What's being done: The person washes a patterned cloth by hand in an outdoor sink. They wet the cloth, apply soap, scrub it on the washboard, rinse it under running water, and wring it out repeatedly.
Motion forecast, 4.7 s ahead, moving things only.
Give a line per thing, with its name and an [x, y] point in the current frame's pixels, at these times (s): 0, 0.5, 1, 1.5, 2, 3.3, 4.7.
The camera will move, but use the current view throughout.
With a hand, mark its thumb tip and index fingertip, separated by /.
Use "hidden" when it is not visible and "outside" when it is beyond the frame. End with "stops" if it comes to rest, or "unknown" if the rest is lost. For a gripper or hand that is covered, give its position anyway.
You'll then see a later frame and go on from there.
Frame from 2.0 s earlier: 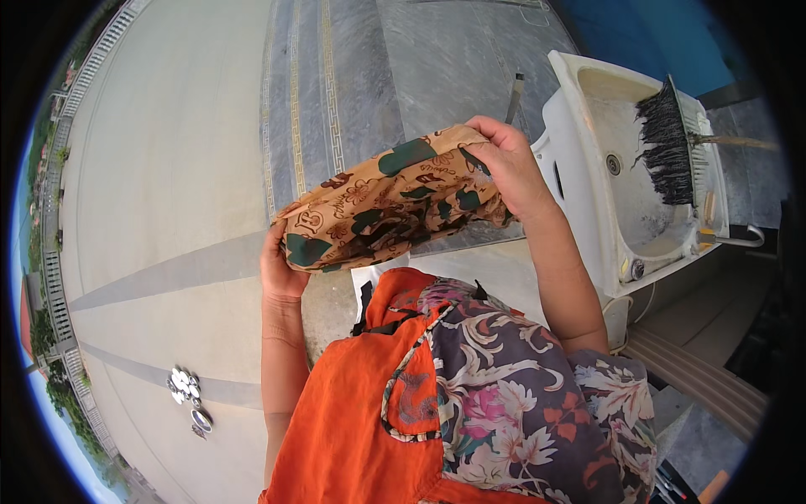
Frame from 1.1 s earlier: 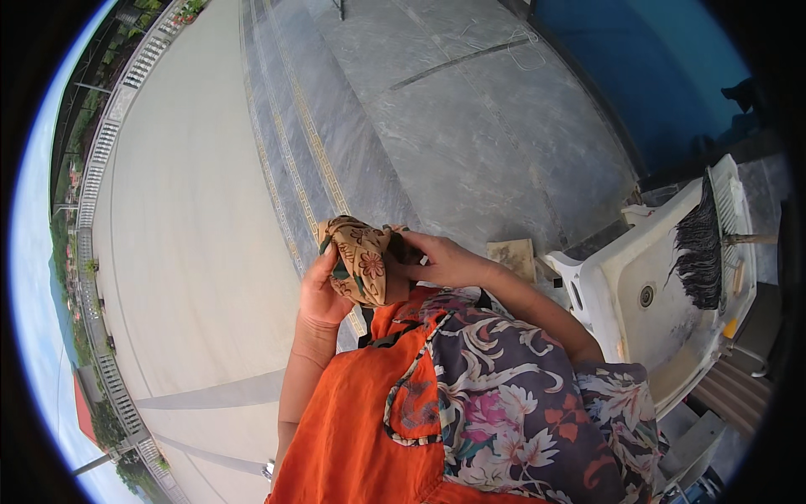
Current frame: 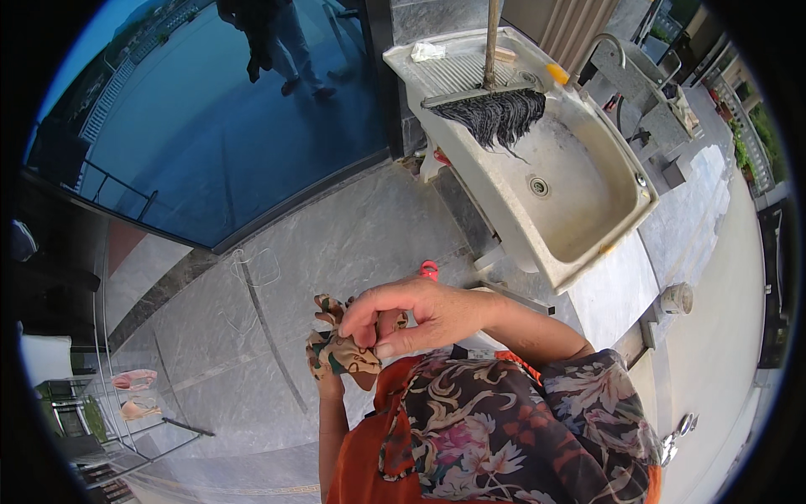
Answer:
tan cloth with green heart pattern: [340, 346] [320, 278] [340, 175] [347, 113] [419, 24] [573, 175] [573, 175]
black string mop with wooden handle: [489, 101] [489, 101] [491, 96] [516, 77] [627, 181] [441, 345] [517, 377]
left hand: [340, 350]/[330, 335] [313, 244]/[312, 236] [332, 143]/[332, 136] [353, 80]/[358, 78] outside [570, 88]/[572, 82] [577, 137]/[579, 131]
right hand: [382, 349]/[354, 332] [480, 83]/[479, 82] [486, 5]/[510, 4] [544, 2]/[545, 14] [606, 247]/[555, 245] [492, 412]/[481, 417] [552, 424]/[549, 429]

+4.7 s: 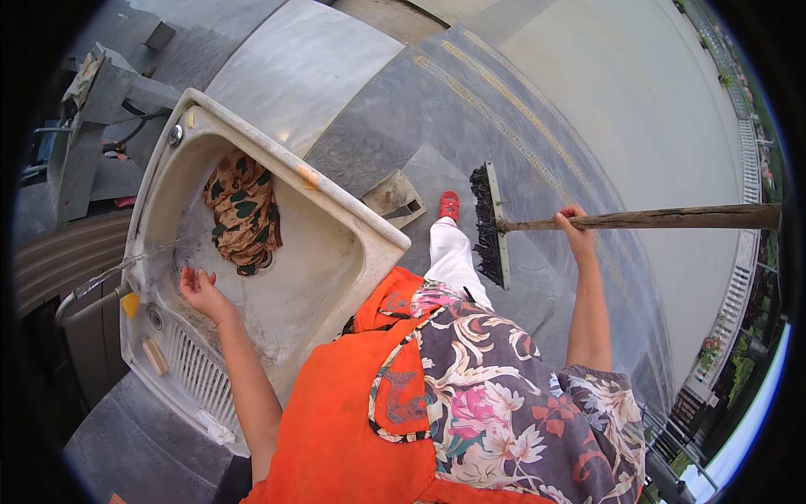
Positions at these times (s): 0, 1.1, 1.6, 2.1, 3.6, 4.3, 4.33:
tan cloth with green heart pattern: [243, 212] [243, 212] [243, 212] [243, 212] [243, 212] [227, 270] [223, 270]
black string mop with wooden handle: [497, 227] [467, 30] [418, 13] [378, 25] [197, 133] stops
left hand: [199, 269]/[187, 267] [314, 202]/[278, 203] [320, 228]/[289, 234] [319, 213]/[286, 215] [400, 425]/[388, 430] [223, 407]/[217, 407] [222, 404]/[217, 404]
right hand: [558, 215]/[560, 214] [491, 5]/[496, 8] [421, 26]/[428, 23] [330, 55]/[338, 47] [277, 299]/[256, 304] [214, 284]/[193, 266] [211, 278]/[189, 262]

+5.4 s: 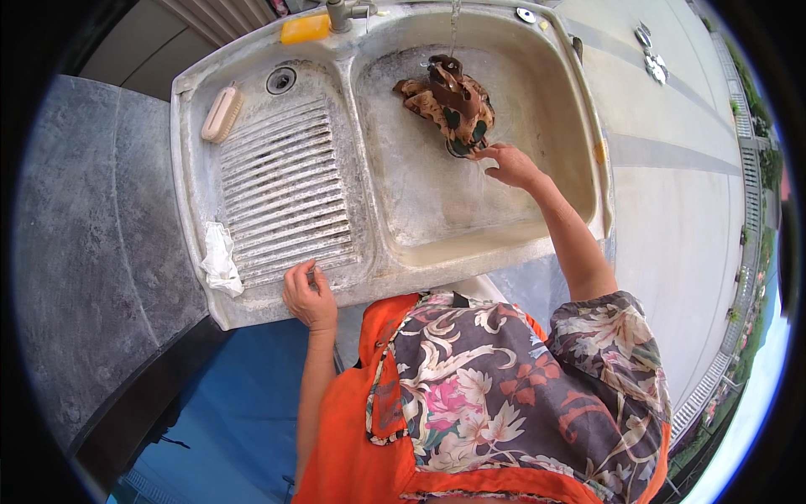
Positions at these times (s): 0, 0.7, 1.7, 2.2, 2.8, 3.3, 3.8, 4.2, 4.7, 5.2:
tan cloth with green heart pattern: [453, 107] [424, 85] [418, 109] [426, 93] [407, 91] [418, 94] [421, 95] [395, 111] [426, 76] [416, 146]
left hand: [319, 271]/[315, 266] [308, 289]/[309, 282] [307, 287]/[309, 279] [304, 285]/[307, 277] [302, 285]/[304, 277] [305, 287]/[307, 278] [306, 286]/[308, 278] [308, 282]/[309, 276] [315, 278]/[313, 271] [317, 277]/[315, 270]
right hand: [497, 156]/[487, 141] [432, 96]/[432, 68] [472, 147]/[466, 143] [465, 103]/[458, 96] [430, 107]/[425, 93] [457, 161]/[455, 151] [457, 137]/[453, 131] [425, 115]/[424, 107] [417, 139]/[402, 132] [425, 135]/[419, 114]

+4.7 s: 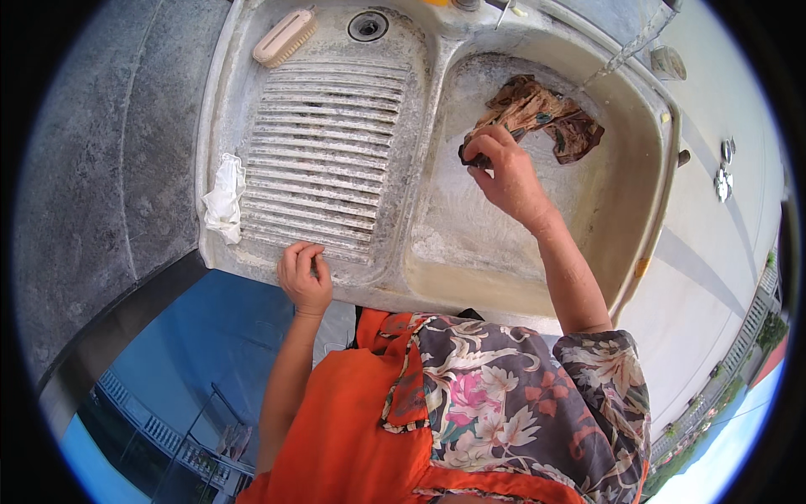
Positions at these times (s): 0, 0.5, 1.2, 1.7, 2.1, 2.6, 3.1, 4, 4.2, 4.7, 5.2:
tan cloth with green heart pattern: [535, 116] [478, 158] [331, 152] [340, 134] [338, 124] [350, 127] [349, 147] [455, 142] [460, 129] [496, 165] [562, 147]
left hand: [319, 255]/[320, 249] [322, 256]/[323, 250] [291, 170]/[275, 158] [346, 187]/[350, 195] [337, 126]/[332, 120] [335, 106]/[336, 103] [333, 85]/[340, 105] [447, 114]/[458, 125] [474, 125]/[487, 133] [452, 130]/[436, 142] [523, 130]/[516, 128]
right hand: [488, 171]/[477, 158] [492, 151]/[497, 126] [395, 176]/[370, 136] [349, 197]/[354, 181] [333, 134]/[349, 120] [338, 112]/[353, 97] [353, 88]/[358, 98] [447, 156]/[461, 142] [479, 122]/[495, 122] [500, 146]/[515, 137] [609, 144]/[615, 145]

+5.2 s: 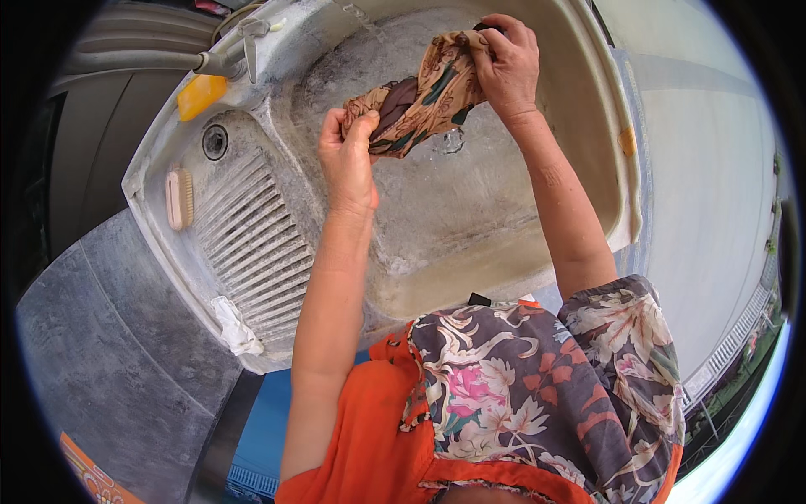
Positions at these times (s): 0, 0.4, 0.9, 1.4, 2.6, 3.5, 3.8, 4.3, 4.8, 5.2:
tan cloth with green heart pattern: [422, 98] [423, 131] [382, 151] [434, 130] [440, 160] [300, 240] [204, 307] [274, 261] [276, 261] [266, 263]
yellow soap bar: [201, 94] [201, 94] [201, 94] [201, 94] [201, 94] [201, 94] [201, 94] [201, 94] [201, 94] [213, 75]
metal faucet lever: [251, 50] [251, 50] [251, 50] [251, 50] [251, 50] [251, 50] [251, 50] [236, 44] [220, 64] [220, 64]
left hand: [372, 121]/[367, 123] [385, 177]/[369, 163] [364, 148]/[385, 149] [356, 158]/[335, 152] [393, 234]/[385, 218] [306, 155]/[334, 134] [146, 224]/[161, 194] [321, 290]/[288, 269] [314, 288]/[288, 274] [328, 313]/[307, 305]
right hand: [472, 46]/[479, 40] [497, 117]/[515, 92] [351, 166]/[353, 154] [460, 112]/[473, 82] [500, 187]/[492, 162] [226, 252]/[228, 254] [249, 425]/[240, 428] [279, 61]/[239, 58] [234, 90]/[218, 64] [222, 78]/[190, 85]

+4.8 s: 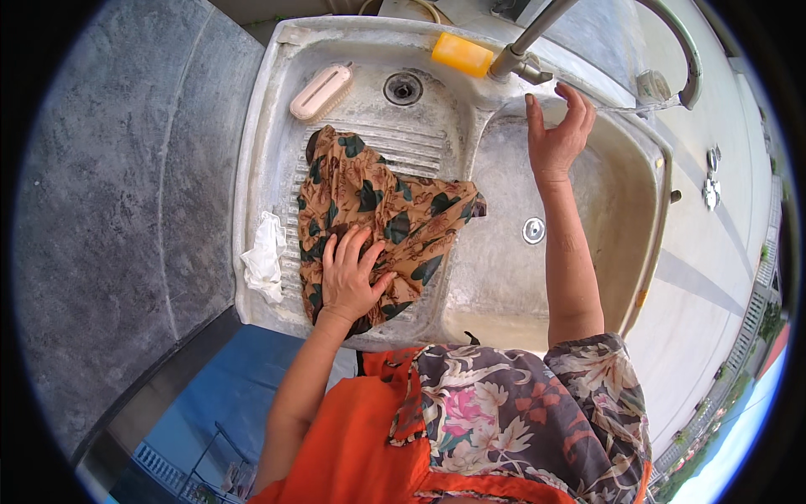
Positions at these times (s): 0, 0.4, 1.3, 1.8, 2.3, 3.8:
tan cloth with green heart pattern: [375, 224] [370, 219] [360, 233] [364, 228] [351, 151] [387, 200]
yellow soap bar: [462, 54] [459, 46] [307, 269] [430, 193] [536, 123] hidden
left hand: [390, 273]/[382, 243] [392, 302]/[383, 283] [355, 322]/[328, 300] [349, 289]/[323, 261] [277, 228]/[261, 219] [377, 170]/[375, 156]
right hand: [521, 95]/[545, 78] [467, 57]/[444, 32] [308, 275]/[306, 252] [416, 202]/[416, 171] [507, 91]/[515, 69] [408, 129]/[423, 120]

